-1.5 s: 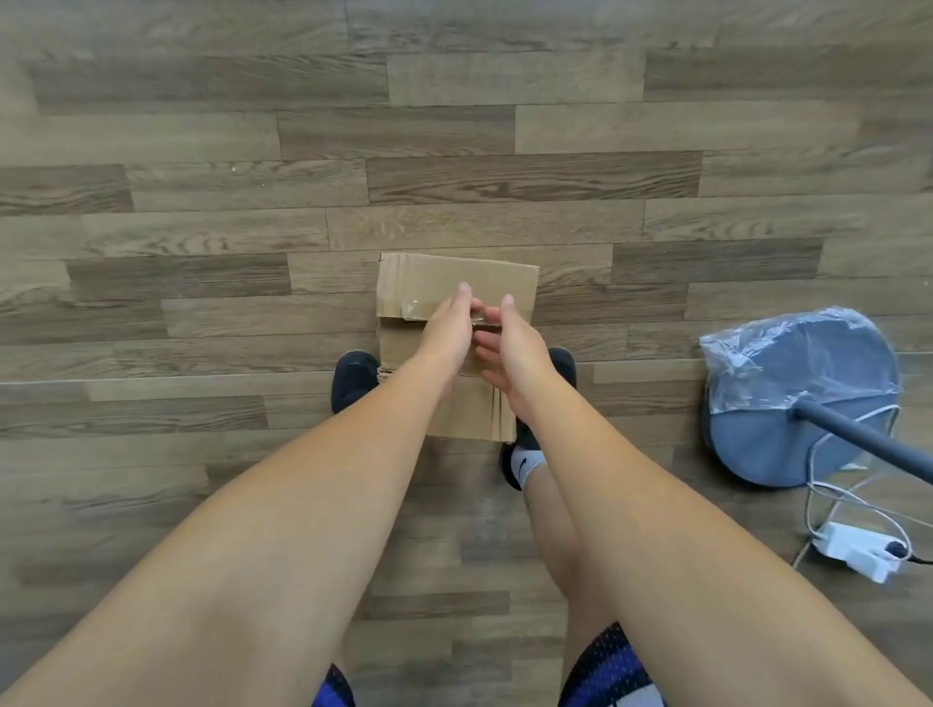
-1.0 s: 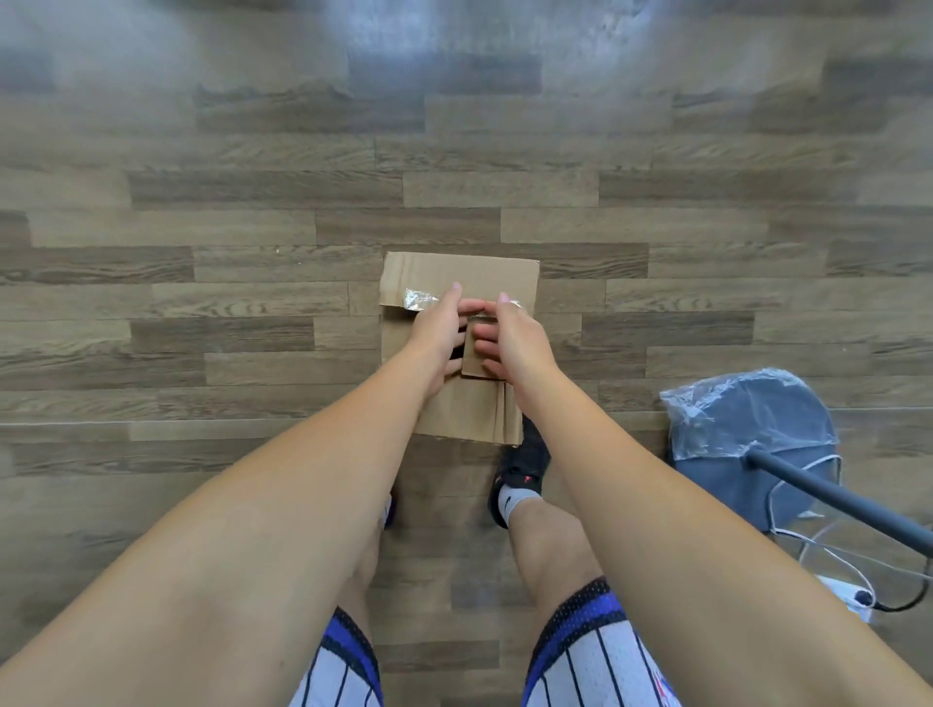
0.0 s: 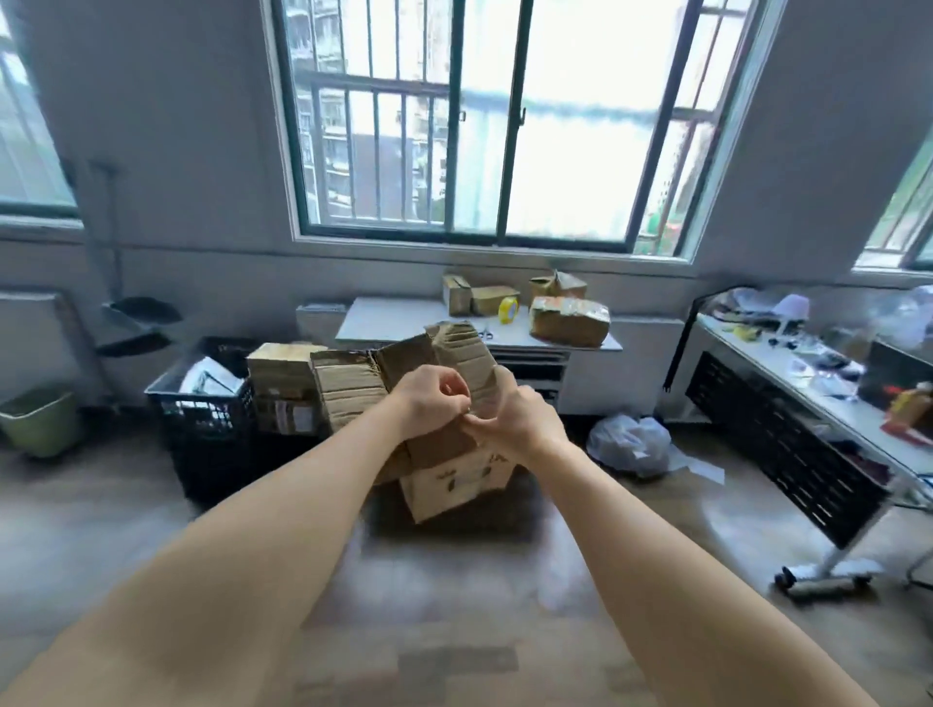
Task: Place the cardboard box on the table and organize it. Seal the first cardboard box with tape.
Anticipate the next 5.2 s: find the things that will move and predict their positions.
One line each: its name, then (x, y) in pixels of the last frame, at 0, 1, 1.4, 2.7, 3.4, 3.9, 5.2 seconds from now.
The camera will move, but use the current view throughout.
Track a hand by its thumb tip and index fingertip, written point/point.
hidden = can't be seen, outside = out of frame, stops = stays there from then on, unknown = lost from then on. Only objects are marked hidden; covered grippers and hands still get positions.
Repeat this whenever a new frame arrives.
cardboard box with round black logo: (430, 430) (476, 299) (456, 285) (415, 295) stops
left hand: (468, 400)/(470, 402) (428, 254)/(428, 261) (425, 239)/(429, 244) (403, 260)/(410, 258) (396, 257)/(409, 254) (433, 245)/(432, 246) (513, 299)/(516, 297)
right hand: (456, 413)/(492, 370) (485, 255)/(501, 263) (459, 252)/(473, 259) (426, 275)/(433, 275) (418, 275)/(418, 273) (437, 257)/(444, 260) (528, 297)/(522, 297)

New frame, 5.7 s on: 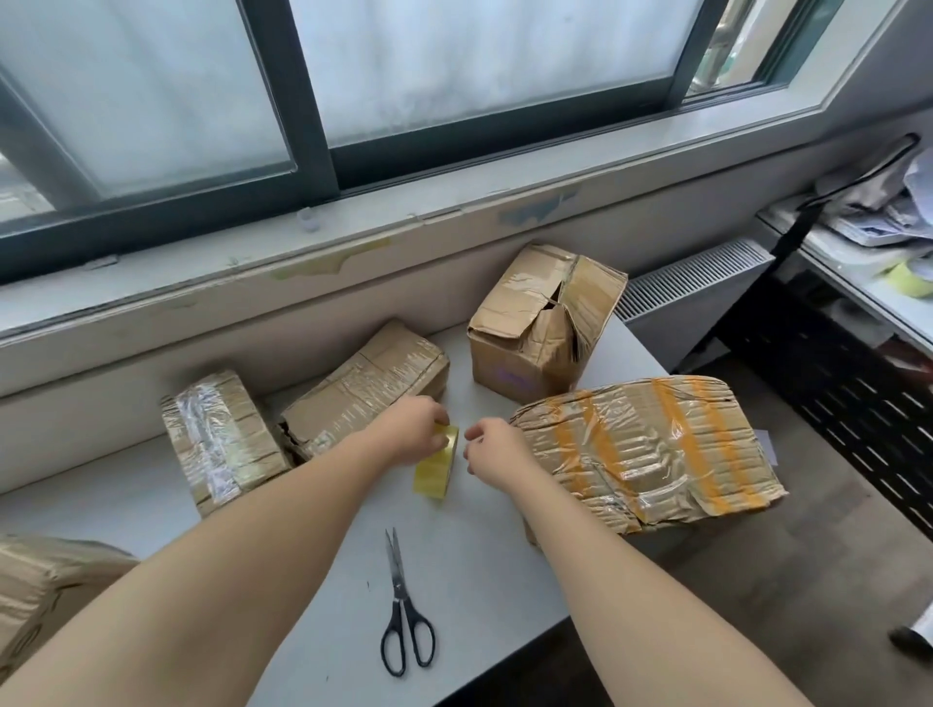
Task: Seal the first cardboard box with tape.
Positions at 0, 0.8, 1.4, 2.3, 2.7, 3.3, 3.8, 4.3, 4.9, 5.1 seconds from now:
cardboard box with round black logo: (47, 590) (47, 590) (47, 590) (47, 590) (3, 643) (34, 646) outside outside outside outside
yellow roll of packing tape: (434, 464) (418, 442) (42, 367) outside outside (14, 460) (83, 476) (81, 488) (52, 493) (34, 495)
left hand: (442, 434)/(444, 421) (395, 401)/(400, 401) outside outside outside outside outside outside outside outside
right hand: (476, 443)/(465, 441) (412, 404)/(425, 410) outside/(1, 289) outside outside outside outside/(24, 467) outside/(32, 475) outside outside

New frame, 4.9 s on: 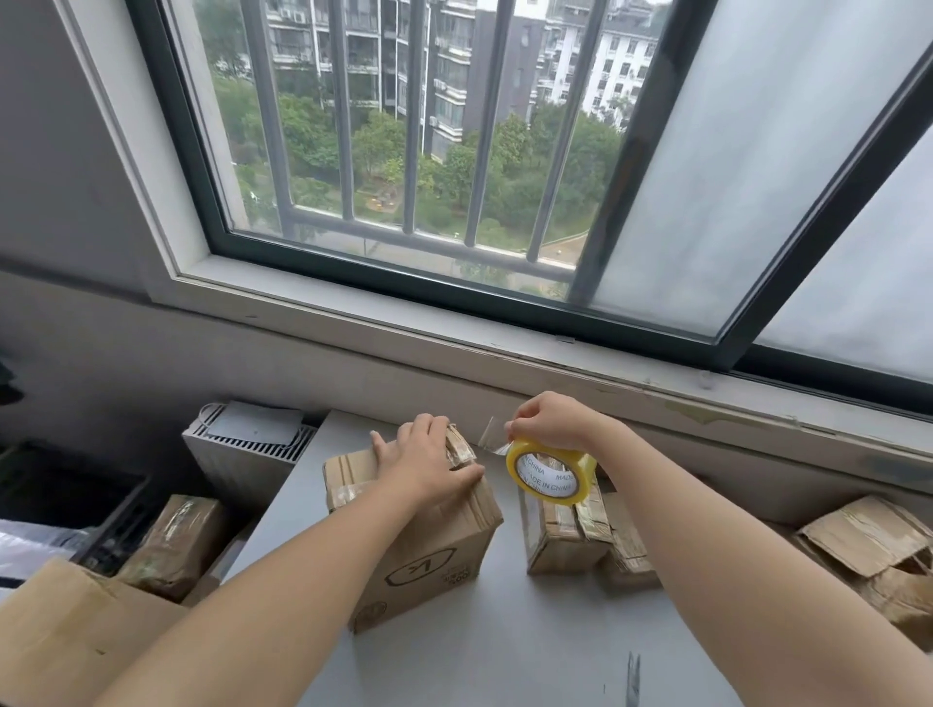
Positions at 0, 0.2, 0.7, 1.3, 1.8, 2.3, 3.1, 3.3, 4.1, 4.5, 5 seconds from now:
cardboard box with round black logo: (415, 528) (413, 532) (398, 534) (406, 547) (432, 544) (412, 498) (406, 493) (388, 514) (331, 554) (327, 560) (322, 564)
yellow roll of packing tape: (550, 469) (553, 466) (462, 451) (475, 484) (507, 489) (513, 482) (542, 443) (544, 438) (476, 508) (462, 530) (461, 545)
left hand: (484, 462)/(447, 422) (470, 454)/(439, 421) (301, 501)/(304, 464) (371, 547)/(373, 461) (400, 536)/(411, 505) (389, 489)/(393, 470) (408, 427)/(414, 422) (423, 421)/(429, 418) (412, 485)/(415, 493) (411, 484)/(412, 491) (398, 528)/(421, 496)
right hand: (504, 423)/(510, 438) (507, 420)/(513, 437) (399, 416)/(412, 430) (412, 448)/(426, 468) (445, 452)/(457, 470) (448, 445)/(461, 463) (471, 418)/(486, 428) (469, 421)/(487, 424) (415, 494)/(429, 498) (399, 519)/(426, 506) (395, 525)/(430, 517)

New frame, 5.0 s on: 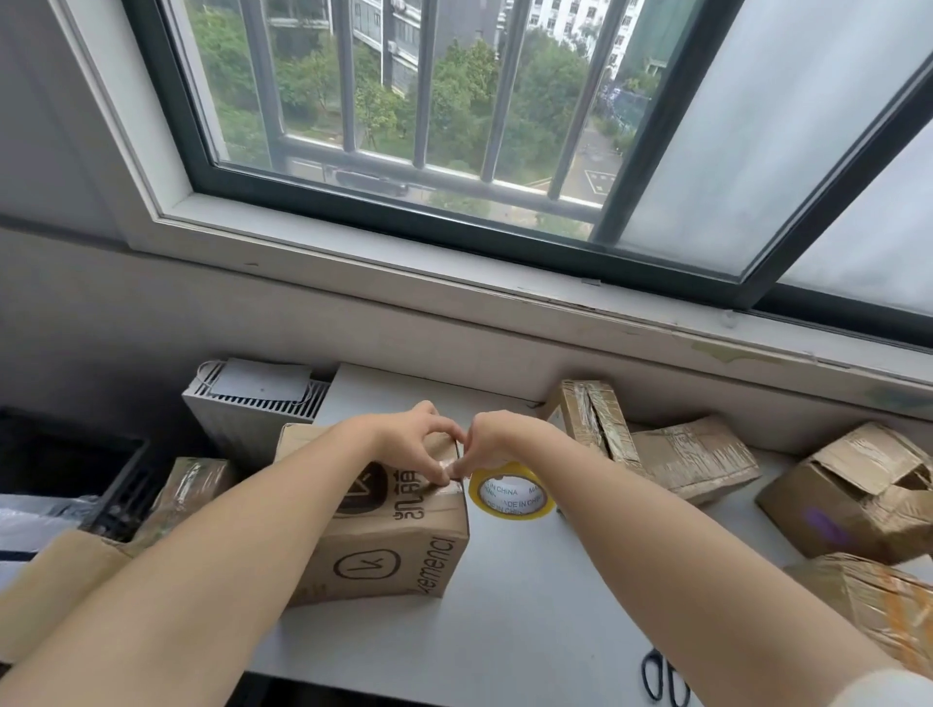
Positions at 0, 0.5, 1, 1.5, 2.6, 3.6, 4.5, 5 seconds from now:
cardboard box with round black logo: (379, 518) (380, 526) (460, 472) (427, 489) (434, 472) (463, 447) (468, 436) (470, 437)
yellow roll of packing tape: (512, 490) (509, 497) (531, 404) (441, 417) (496, 416) (566, 368) (561, 361) (570, 368)
left hand: (450, 478)/(466, 445) (454, 475)/(468, 459) (465, 395)/(477, 398) (401, 409)/(400, 418) (369, 435)/(376, 434) (394, 416)/(404, 409) (405, 428)/(413, 409) (489, 395)/(452, 351)
right hand: (444, 475)/(476, 465) (467, 460)/(489, 470) (485, 368)/(533, 375) (398, 388)/(446, 393) (450, 407)/(506, 394) (523, 372)/(576, 350) (517, 356)/(546, 356) (525, 358)/(560, 360)

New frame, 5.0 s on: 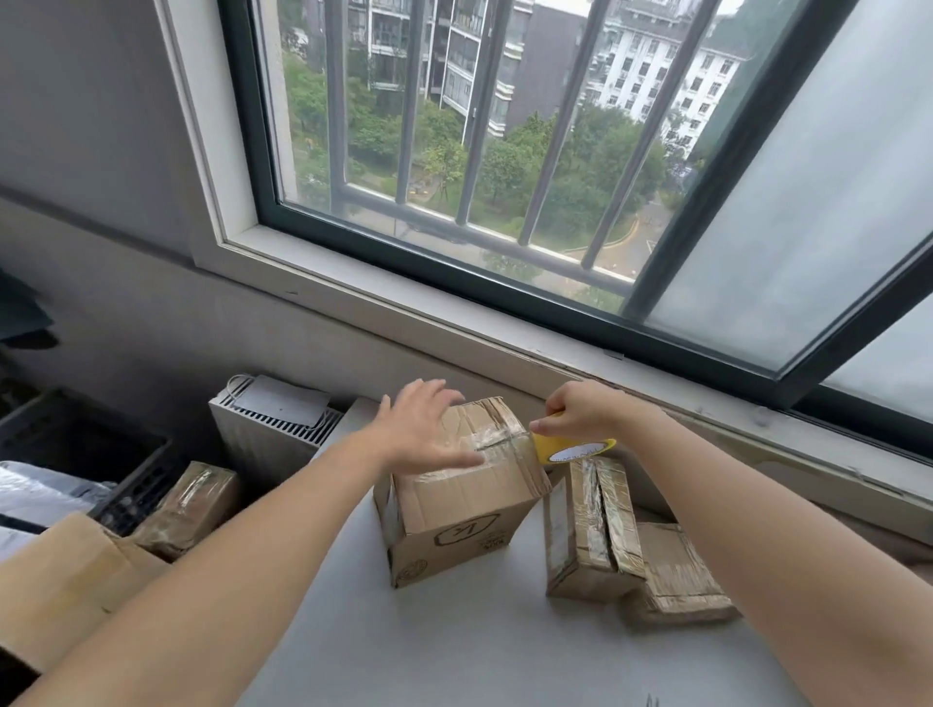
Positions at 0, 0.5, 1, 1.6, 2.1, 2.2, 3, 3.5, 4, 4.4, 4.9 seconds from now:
cardboard box with round black logo: (456, 496) (472, 511) (470, 508) (465, 502) (448, 506) (449, 508) (451, 513) (454, 509) (457, 506) (466, 503) (457, 508)
yellow roll of packing tape: (573, 442) (598, 474) (583, 490) (585, 490) (569, 502) (567, 504) (567, 508) (570, 499) (600, 519) (587, 520) (592, 526)
left hand: (480, 456)/(457, 404) (455, 538)/(491, 425) (457, 535)/(488, 432) (430, 437)/(415, 410) (398, 439)/(410, 424) (395, 448)/(416, 433) (494, 473)/(478, 422) (535, 518)/(504, 425) (533, 516)/(507, 426) (534, 553)/(535, 437) (511, 569)/(527, 453)
right hand: (528, 423)/(565, 432) (544, 438)/(586, 451) (533, 461)/(573, 476) (535, 460)/(574, 475) (518, 467)/(555, 485) (517, 469)/(552, 486) (514, 474)/(547, 492) (531, 469)/(579, 485) (551, 490)/(596, 504) (537, 492)/(572, 494) (539, 493)/(581, 500)

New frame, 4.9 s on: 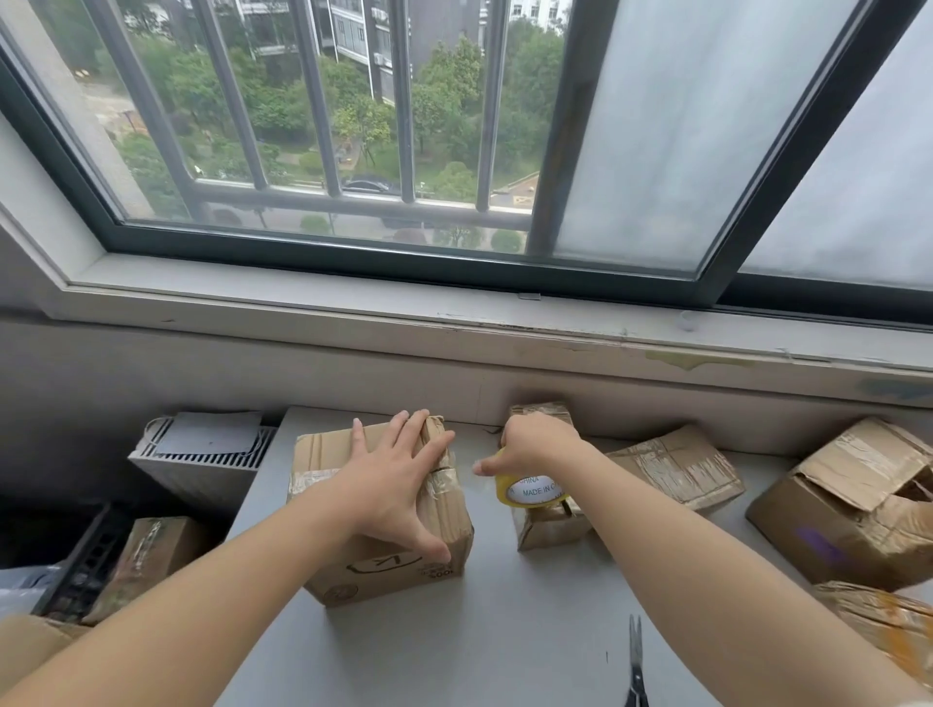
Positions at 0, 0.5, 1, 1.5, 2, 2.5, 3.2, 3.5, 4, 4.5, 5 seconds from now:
cardboard box with round black logo: (382, 510) (346, 516) (345, 514) (346, 515) (410, 504) (383, 516) (380, 512) (402, 506) (410, 502) stops
yellow roll of packing tape: (532, 483) (499, 501) (478, 521) (473, 519) (459, 433) (371, 454) (407, 444) (487, 439) (559, 477) (546, 482) (538, 486)
left hand: (449, 556)/(449, 429) (402, 567)/(423, 440) (403, 569)/(429, 484) (415, 568)/(424, 480) (372, 546)/(367, 453) (319, 552)/(322, 484) (325, 536)/(334, 452) (351, 532)/(350, 455) (344, 545)/(343, 485) (349, 547)/(365, 481) (444, 526)/(454, 448)
right hand: (473, 465)/(517, 459) (438, 480)/(491, 474) (421, 488)/(473, 503) (436, 487)/(484, 501) (414, 402)/(463, 411) (330, 436)/(376, 447) (340, 428)/(392, 416) (423, 430)/(471, 415) (497, 456)/(548, 451) (489, 460)/(532, 460) (499, 461)/(524, 456)

